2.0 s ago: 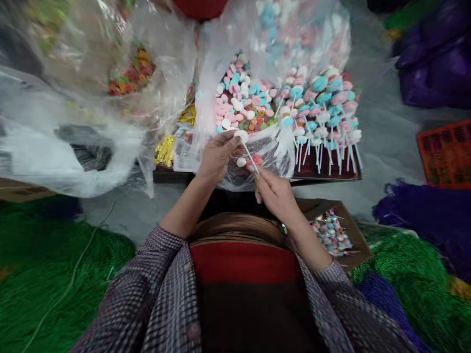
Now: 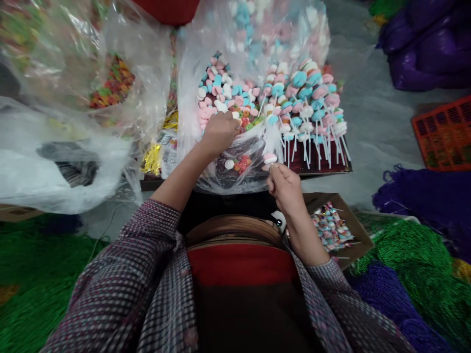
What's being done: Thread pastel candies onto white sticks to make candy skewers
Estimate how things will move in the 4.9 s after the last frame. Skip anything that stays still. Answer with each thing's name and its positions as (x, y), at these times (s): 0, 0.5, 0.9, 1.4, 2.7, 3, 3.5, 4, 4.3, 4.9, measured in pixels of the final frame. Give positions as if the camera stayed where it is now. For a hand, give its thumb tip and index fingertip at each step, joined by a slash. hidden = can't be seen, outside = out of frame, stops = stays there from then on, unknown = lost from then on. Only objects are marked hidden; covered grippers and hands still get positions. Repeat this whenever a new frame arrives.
white skewer stick: (269, 157) (254, 153) (251, 154) (256, 152) (254, 148) (238, 146) (252, 130) (253, 136) stops
white and pink candy: (270, 159) (255, 155) (252, 156) (258, 155) (255, 149) (240, 147) (253, 135) stops
orange gummy candy: hidden hidden (239, 129) (256, 150) (253, 143) (237, 143) (252, 128) stops
pink and white candy: hidden hidden hidden (238, 156) (238, 156) (241, 154) (246, 150) stops
left hand: (235, 131)/(234, 133) (240, 124)/(236, 124) (239, 130)/(237, 130) (246, 129)/(249, 128) (235, 141)/(239, 141) (232, 153)/(232, 155) (246, 149)/(238, 150) (243, 146)/(237, 149) (244, 147)/(240, 147) (246, 150)/(245, 151)
right hand: (268, 161)/(263, 171) (254, 158)/(253, 172) (250, 160)/(253, 175) (254, 156)/(253, 166) (251, 151)/(252, 163) (236, 157)/(239, 160) (245, 142)/(247, 149) (245, 147)/(244, 148) (246, 147)/(243, 147) (243, 145)/(243, 146)

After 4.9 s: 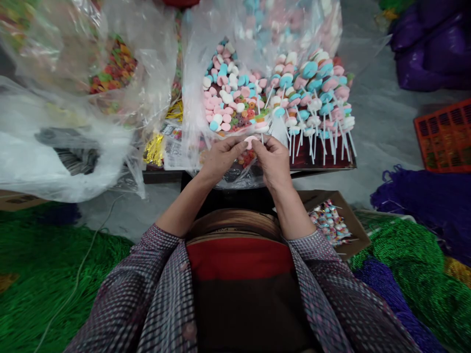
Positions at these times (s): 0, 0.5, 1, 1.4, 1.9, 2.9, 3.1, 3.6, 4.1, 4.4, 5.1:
white skewer stick: (261, 127) (255, 150) (249, 151) (251, 157) (255, 155) (270, 146) (264, 145) (257, 142) (259, 142) (260, 141) (271, 140)
white and pink candy: (261, 128) (257, 155) (254, 159) (255, 162) (256, 158) (272, 151) (266, 150) (260, 147) (261, 147) (263, 145) (271, 146)
orange gummy candy: (260, 122) (253, 147) (250, 152) (251, 156) (254, 152) (270, 144) (264, 144) (257, 140) (258, 140) (260, 139) (271, 139)
pink and white candy: (249, 141) (235, 128) (237, 129) (241, 137) (251, 147) (267, 137) (261, 137) (253, 133) (255, 133) (257, 133) (269, 132)
red gummy candy: hidden hidden hidden hidden hidden hidden (242, 112) (244, 116) (248, 118) (255, 128) (270, 125)
left hand: (251, 142)/(249, 143) (236, 128)/(234, 130) (238, 130)/(236, 130) (240, 139)/(242, 137) (245, 151)/(254, 144) (237, 118)/(237, 117) (237, 114)/(233, 121) (238, 118)/(239, 125) (244, 121)/(248, 126) (250, 132)/(254, 134) (244, 124)/(246, 123)
right hand: (248, 137)/(248, 138) (256, 160)/(249, 167) (253, 166)/(250, 177) (254, 169)/(253, 184) (254, 160)/(257, 176) (269, 153)/(262, 164) (264, 153)/(260, 166) (257, 149)/(260, 168) (259, 149)/(257, 164) (260, 145)/(257, 162) (270, 147)/(263, 156)

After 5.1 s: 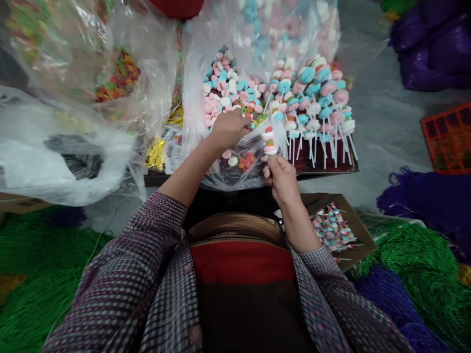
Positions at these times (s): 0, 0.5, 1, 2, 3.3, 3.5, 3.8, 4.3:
white skewer stick: (270, 144) (266, 146) (260, 148) (261, 150) (260, 128) (261, 128) (262, 126) (257, 129)
white and pink candy: (271, 150) (267, 152) (262, 154) (264, 156) (259, 135) (260, 135) (261, 134) (256, 136)
round white candy: (233, 161) (233, 161) (233, 161) hidden (246, 147) (248, 146) (244, 146) (242, 146)
orange gummy candy: (270, 143) (265, 145) (260, 147) (261, 151) (260, 128) (260, 127) (263, 125) (256, 128)
pink and white candy: (269, 136) (263, 138) (256, 140) (258, 145) (259, 118) (261, 117) (264, 115) (256, 118)
round pink candy: (227, 154) (227, 154) (227, 154) hidden (240, 146) (241, 144) (239, 141) hidden
red gummy candy: (269, 129) (262, 132) (254, 134) (258, 139) (261, 109) (262, 109) (266, 107) (257, 110)
left hand: (244, 128)/(247, 127) (243, 120)/(244, 122) (247, 121)/(243, 123) (256, 128)/(258, 137) (243, 139)/(235, 146) (243, 137)/(236, 144) (241, 138)/(235, 141) (245, 146)/(239, 145)
right hand: (269, 151)/(263, 160) (265, 153)/(260, 165) (258, 155)/(259, 170) (261, 156)/(261, 167) (246, 141)/(249, 150) (249, 139)/(251, 151) (246, 137)/(247, 143) (243, 142)/(244, 146)

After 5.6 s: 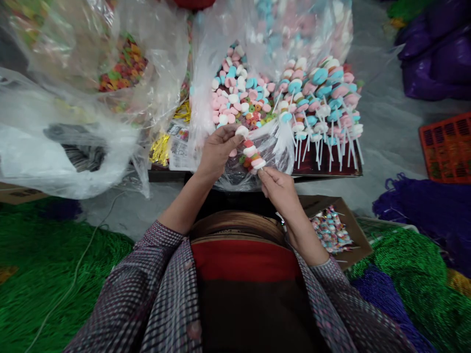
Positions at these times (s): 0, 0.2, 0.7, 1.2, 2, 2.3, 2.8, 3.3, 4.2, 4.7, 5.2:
white skewer stick: (253, 155) (253, 157) (249, 156) (251, 148) (240, 151) (235, 153) (228, 155) (255, 132) hidden hidden hidden
white and pink candy: (258, 164) (258, 165) (252, 163) (258, 156) (245, 156) (239, 156) (228, 152) (258, 137) hidden hidden hidden
pink and white candy: (250, 151) (249, 152) (247, 149) (249, 143) (235, 145) (229, 147) (217, 142) (250, 121) hidden hidden hidden
left hand: (243, 134)/(240, 128) (243, 139)/(242, 131) (241, 139)/(242, 131) (241, 131)/(240, 128) (229, 128)/(231, 129) (226, 128)/(233, 139) (214, 114)/(212, 117) (223, 130)/(217, 114) (237, 140)/(239, 131) (238, 141)/(243, 136) (239, 143)/(245, 136)
right hand: (255, 168)/(264, 186) (255, 169)/(263, 187) (252, 164)/(245, 176) (260, 156)/(257, 175) (246, 157)/(247, 166) (247, 154)/(244, 168) (233, 165)/(234, 175) (268, 154)/(264, 169) (311, 93)/(315, 89) (272, 134)/(276, 135) (272, 130)/(272, 135)

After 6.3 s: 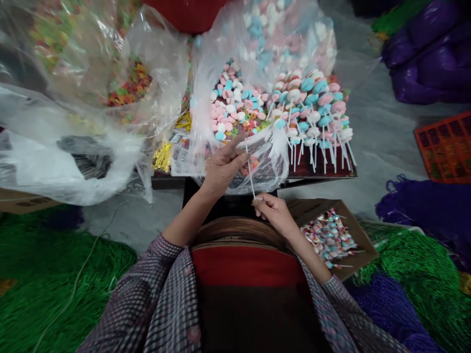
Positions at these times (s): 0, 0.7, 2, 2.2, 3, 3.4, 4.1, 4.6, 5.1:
white skewer stick: (250, 172) (254, 164) (281, 169) (272, 168) (269, 161) (257, 165) (254, 172) stops
white and pink candy: hidden hidden hidden hidden (228, 124) (238, 146) (242, 152) (248, 162) (250, 161)
left hand: (249, 151)/(250, 132) (229, 140)/(218, 139) (222, 128)/(223, 129) (221, 129)/(221, 128) (227, 130)/(227, 125) (240, 145)/(236, 142) (246, 153)/(240, 148) (252, 163)/(248, 158) (253, 164)/(253, 157)
right hand: (252, 199)/(254, 208) (268, 182)/(265, 172) (277, 170)/(268, 165) (270, 175)/(263, 168) (266, 168)/(258, 163) (255, 172)/(248, 158) (254, 177)/(245, 166) (256, 176)/(245, 173) (252, 173)/(252, 186)

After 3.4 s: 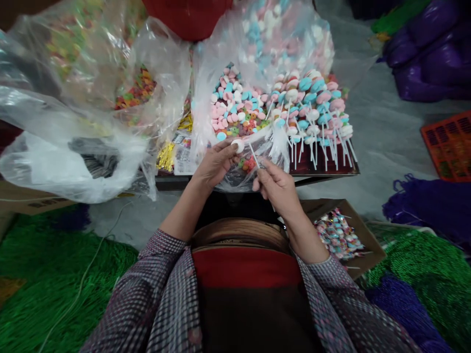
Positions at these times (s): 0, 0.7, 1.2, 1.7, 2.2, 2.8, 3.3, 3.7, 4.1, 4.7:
white skewer stick: (257, 163) (254, 170) (258, 175) (256, 173) (268, 161) (266, 160) (255, 160) (253, 162) (254, 164) (257, 165)
white and pink candy: (238, 145) (242, 151) (249, 160) (250, 160) (268, 161) (267, 163) (256, 162) (254, 164) (255, 165) (258, 168)
green gummy candy: hidden hidden hidden hidden hidden (240, 124) (244, 138) (245, 142) (246, 145) (255, 158)
left hand: (240, 144)/(237, 142) (246, 152)/(240, 147) (252, 161)/(248, 157) (253, 162)/(253, 156) (236, 130)/(236, 130) (237, 128)/(239, 124) (242, 141)/(243, 136) (238, 145)/(244, 139) (240, 147)/(245, 143) (255, 154)/(251, 146)
right hand: (255, 169)/(248, 157) (254, 175)/(246, 165) (256, 174)/(245, 172) (252, 171)/(253, 184) (266, 167)/(261, 175) (264, 170)/(256, 175) (255, 171)/(248, 177) (253, 172)/(246, 177) (253, 173)/(248, 179) (256, 174)/(253, 183)

